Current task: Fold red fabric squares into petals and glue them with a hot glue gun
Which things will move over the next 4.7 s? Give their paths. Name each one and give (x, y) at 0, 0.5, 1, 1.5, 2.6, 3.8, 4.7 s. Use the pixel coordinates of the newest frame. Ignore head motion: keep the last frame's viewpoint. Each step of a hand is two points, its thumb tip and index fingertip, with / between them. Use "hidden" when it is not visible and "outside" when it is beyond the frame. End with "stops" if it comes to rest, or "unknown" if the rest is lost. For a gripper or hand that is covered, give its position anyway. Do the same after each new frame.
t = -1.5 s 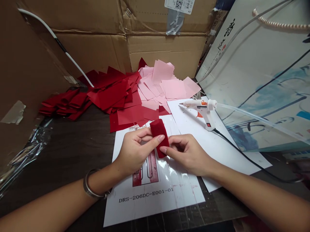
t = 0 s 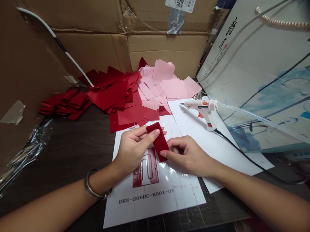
folded red fabric piece: (159, 140) (159, 140) (159, 136) (161, 149) (163, 157) stops
left hand: (161, 131)/(164, 128) (159, 132)/(164, 129) (157, 130)/(157, 138) (159, 136)/(163, 140) (160, 142)/(162, 145) (162, 146)/(166, 145) (161, 143)/(165, 145)
right hand: (160, 154)/(165, 161) (160, 153)/(163, 159) (159, 154)/(165, 157) (170, 140)/(170, 143) (175, 142)/(171, 140) (177, 144)/(173, 146) (176, 146)/(174, 146)

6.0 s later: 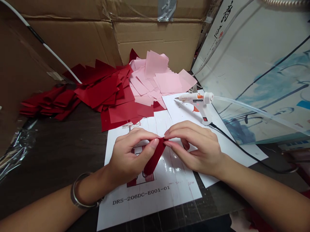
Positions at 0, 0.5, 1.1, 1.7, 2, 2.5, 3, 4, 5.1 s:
folded red fabric piece: (155, 158) (157, 149) (158, 146) (160, 146) (154, 152) (154, 151) (157, 152) (156, 145) (162, 128)
right hand: (170, 143)/(165, 142) (167, 145)/(168, 143) (168, 144)/(168, 142) (169, 144)/(167, 144) (171, 142)/(164, 144) (169, 145)/(165, 144) (166, 143)/(167, 142) (166, 135)/(168, 138) (172, 122)/(171, 136)

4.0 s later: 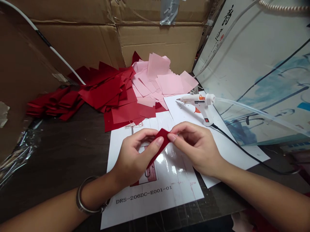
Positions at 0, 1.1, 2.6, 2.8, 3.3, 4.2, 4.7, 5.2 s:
folded red fabric piece: (159, 145) (165, 129) (159, 134) (159, 133) (158, 134) stops
white hot glue gun: (199, 104) (199, 104) (199, 104) (199, 104) (204, 109) (189, 127) (186, 127) (186, 125)
left hand: (162, 139)/(165, 137) (161, 134)/(159, 123) (162, 138)/(163, 125) (161, 138)/(163, 126) (159, 138)/(164, 131) (154, 136)/(155, 138) stops
right hand: (169, 136)/(170, 138) (175, 123)/(174, 137) (205, 127)/(211, 126) (206, 124)/(214, 110) (200, 111)/(197, 124) (187, 133)/(198, 142) (185, 135)/(197, 141) (184, 132)/(195, 139)

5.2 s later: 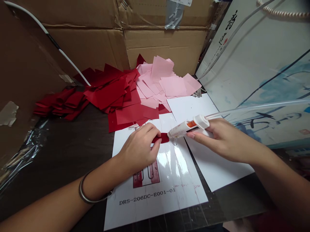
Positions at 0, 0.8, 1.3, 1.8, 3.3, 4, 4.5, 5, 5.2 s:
folded red fabric piece: (162, 137) (162, 138) (162, 138) (161, 138) (160, 136) (169, 143) (169, 146) stops
white hot glue gun: (191, 127) (185, 124) (186, 123) hidden (199, 108) stops
left hand: (158, 139)/(159, 141) (158, 139)/(160, 140) (158, 139)/(160, 139) (158, 138)/(161, 138) (163, 142)/(168, 127) (163, 146)/(172, 141) (164, 148)/(171, 147) (167, 147)/(173, 149) (167, 148)/(173, 148)
right hand: (188, 134)/(199, 141) (184, 134)/(189, 136) (184, 132)/(202, 140) unknown

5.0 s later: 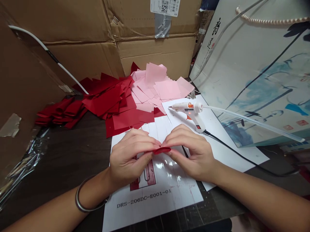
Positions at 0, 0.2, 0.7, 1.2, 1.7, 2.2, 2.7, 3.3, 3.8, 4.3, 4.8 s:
folded red fabric piece: (161, 150) (161, 150) (160, 156) (160, 161) (160, 160) (160, 157) (159, 156) (156, 160) (159, 154) (161, 153) (157, 159)
left hand: (158, 150)/(163, 151) (158, 150)/(162, 150) (157, 149)/(161, 149) (156, 146)/(159, 150) (154, 144)/(159, 150) (159, 144)/(165, 149) (157, 148)/(166, 142) (156, 145)/(167, 141) (152, 141)/(164, 135) (146, 139)/(161, 132) (155, 143)/(168, 140)
right hand: (168, 150)/(159, 148) (169, 149)/(159, 149) (164, 148)/(162, 149) (161, 144)/(162, 149) (163, 144)/(163, 150) (161, 151)/(164, 133) (155, 157)/(158, 157) (154, 161)/(154, 168) (159, 152)/(159, 159) (158, 153)/(159, 158) (154, 161)/(158, 171)

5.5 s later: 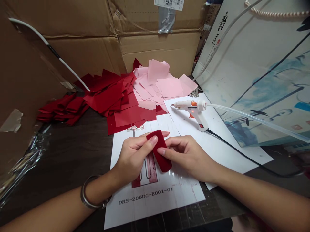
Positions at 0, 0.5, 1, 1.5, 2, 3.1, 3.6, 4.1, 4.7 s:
folded red fabric piece: (160, 151) (160, 152) (160, 154) (160, 156) (158, 156) (157, 150) (85, 89) (63, 90) hidden
left hand: (158, 138)/(168, 139) (155, 137)/(166, 136) (157, 138)/(167, 134) (158, 139)/(167, 134) (160, 139)/(170, 139) (157, 138)/(156, 153) (88, 77)/(90, 81) (74, 85)/(67, 82) (75, 81)/(76, 83)
right hand: (159, 150)/(161, 160) (158, 151)/(160, 161) (157, 153)/(162, 163) (158, 154)/(163, 166) (156, 156)/(160, 167) (157, 151)/(160, 159) (159, 145)/(159, 149) (158, 146)/(163, 153) (157, 148)/(162, 155)

